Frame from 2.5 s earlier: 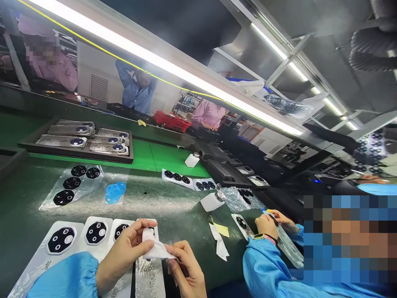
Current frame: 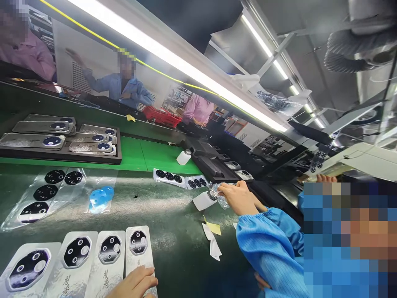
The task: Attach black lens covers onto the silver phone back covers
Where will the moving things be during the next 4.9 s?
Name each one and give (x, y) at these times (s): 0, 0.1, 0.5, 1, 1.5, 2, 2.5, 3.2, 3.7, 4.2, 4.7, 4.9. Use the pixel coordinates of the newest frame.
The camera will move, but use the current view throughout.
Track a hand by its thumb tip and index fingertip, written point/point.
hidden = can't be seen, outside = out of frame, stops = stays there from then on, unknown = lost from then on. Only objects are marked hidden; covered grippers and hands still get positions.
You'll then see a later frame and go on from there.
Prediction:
white cleaning wipe: hidden hidden hidden hidden (155, 248) (147, 252) stops
right hand: (214, 189)/(219, 189) (219, 190)/(221, 196) (221, 191)/(220, 197) (221, 188)/(223, 197) (158, 246)/(152, 249) (155, 252)/(148, 249) stops

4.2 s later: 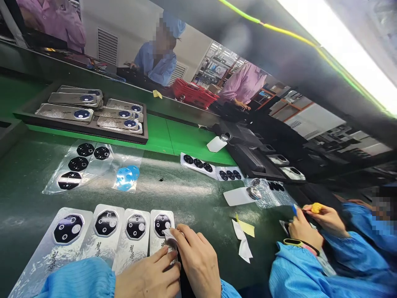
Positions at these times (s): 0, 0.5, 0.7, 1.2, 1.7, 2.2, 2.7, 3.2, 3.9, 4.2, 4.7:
white cleaning wipe: (169, 235) (169, 238) (169, 235) (168, 237) (171, 234) (164, 228) (163, 228) (164, 227) (163, 226) (163, 227) (164, 229)
left hand: (180, 296)/(178, 280) (180, 294)/(177, 282) (180, 295)/(176, 280) (180, 296)/(176, 280) (180, 297)/(175, 282) (182, 290)/(176, 283) (181, 291)/(176, 285) (182, 292)/(176, 284) (181, 290)/(175, 283) stops
right hand: (183, 238)/(171, 231) (182, 238)/(171, 232) (180, 236)/(171, 231) (181, 237)/(170, 232) (179, 236)/(171, 231) (176, 231)/(165, 227) stops

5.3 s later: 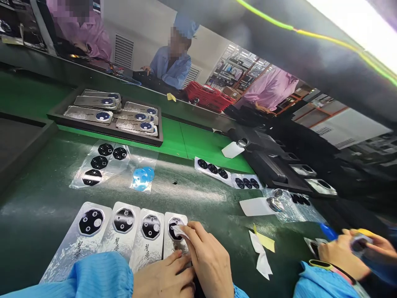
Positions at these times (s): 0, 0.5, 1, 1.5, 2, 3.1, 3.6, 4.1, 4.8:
white cleaning wipe: (179, 230) (156, 236) (154, 238) (154, 235) (155, 238) (154, 236) (155, 239) (151, 228) (149, 230)
left hand: (194, 295)/(191, 285) (161, 287)/(165, 274) (163, 288)/(168, 272) (163, 287)/(167, 273) (163, 287)/(168, 272) (163, 289)/(168, 272) (164, 290)/(168, 271) (163, 286)/(166, 273) (163, 288)/(164, 275)
right hand: (187, 234)/(180, 230) (166, 238)/(158, 233) (167, 242)/(158, 234) (167, 240)/(158, 232) (168, 241)/(158, 234) (168, 242)/(159, 233) (168, 242)/(159, 234) (161, 231)/(153, 227) (161, 233)/(152, 228)

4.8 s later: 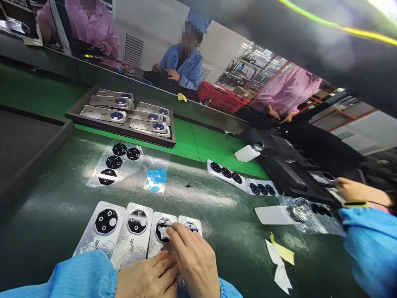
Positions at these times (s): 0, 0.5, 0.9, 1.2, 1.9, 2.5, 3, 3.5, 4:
white cleaning wipe: (164, 233) (165, 232) (166, 232) (165, 232) (175, 234) (142, 235) stops
left hand: (180, 292)/(180, 279) (180, 284)/(181, 277) (181, 284)/(182, 278) (179, 284)/(182, 279) (182, 292)/(185, 277) (148, 297)/(148, 265) (148, 293)/(150, 265) (147, 294)/(151, 264) (145, 291)/(150, 264)
right hand: (178, 237)/(167, 230) (178, 235)/(168, 230) (178, 233)/(167, 230) (178, 234)/(167, 231) (188, 238)/(174, 232) (152, 239)/(144, 229) (151, 241)/(143, 230) (149, 239)/(142, 230) (153, 238)/(143, 230)

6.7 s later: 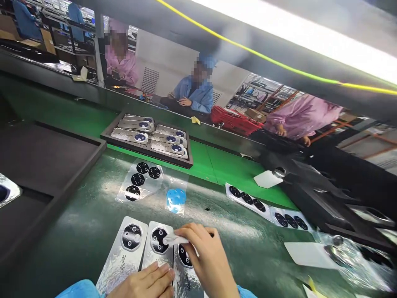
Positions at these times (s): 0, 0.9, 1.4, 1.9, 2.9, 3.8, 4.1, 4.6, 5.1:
white cleaning wipe: (174, 239) (161, 240) (162, 242) (162, 241) (163, 235) (195, 253) (203, 267) (141, 247) (136, 245)
right hand: (191, 233)/(175, 231) (174, 241)/(163, 239) (175, 241)/(163, 238) (176, 239)/(163, 239) (174, 236)/(164, 233) (202, 252)/(196, 249) (218, 274)/(205, 270) (156, 249)/(141, 248) (147, 250)/(138, 243)

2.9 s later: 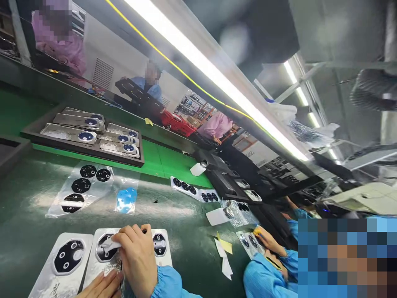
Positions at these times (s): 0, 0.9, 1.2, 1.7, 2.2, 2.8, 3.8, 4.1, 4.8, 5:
white cleaning wipe: (110, 244) (141, 251) (147, 262) (80, 270) (73, 270) (70, 273) (75, 269) (73, 271) (75, 264) (67, 262)
right hand: (123, 241)/(112, 242) (148, 247)/(142, 247) (160, 261)/(148, 264) (101, 264)/(80, 270) (87, 270)/(77, 266) (84, 270)/(76, 265) (88, 266)/(76, 265) (86, 269)/(76, 267) (90, 257)/(76, 259) (83, 254)/(71, 257)

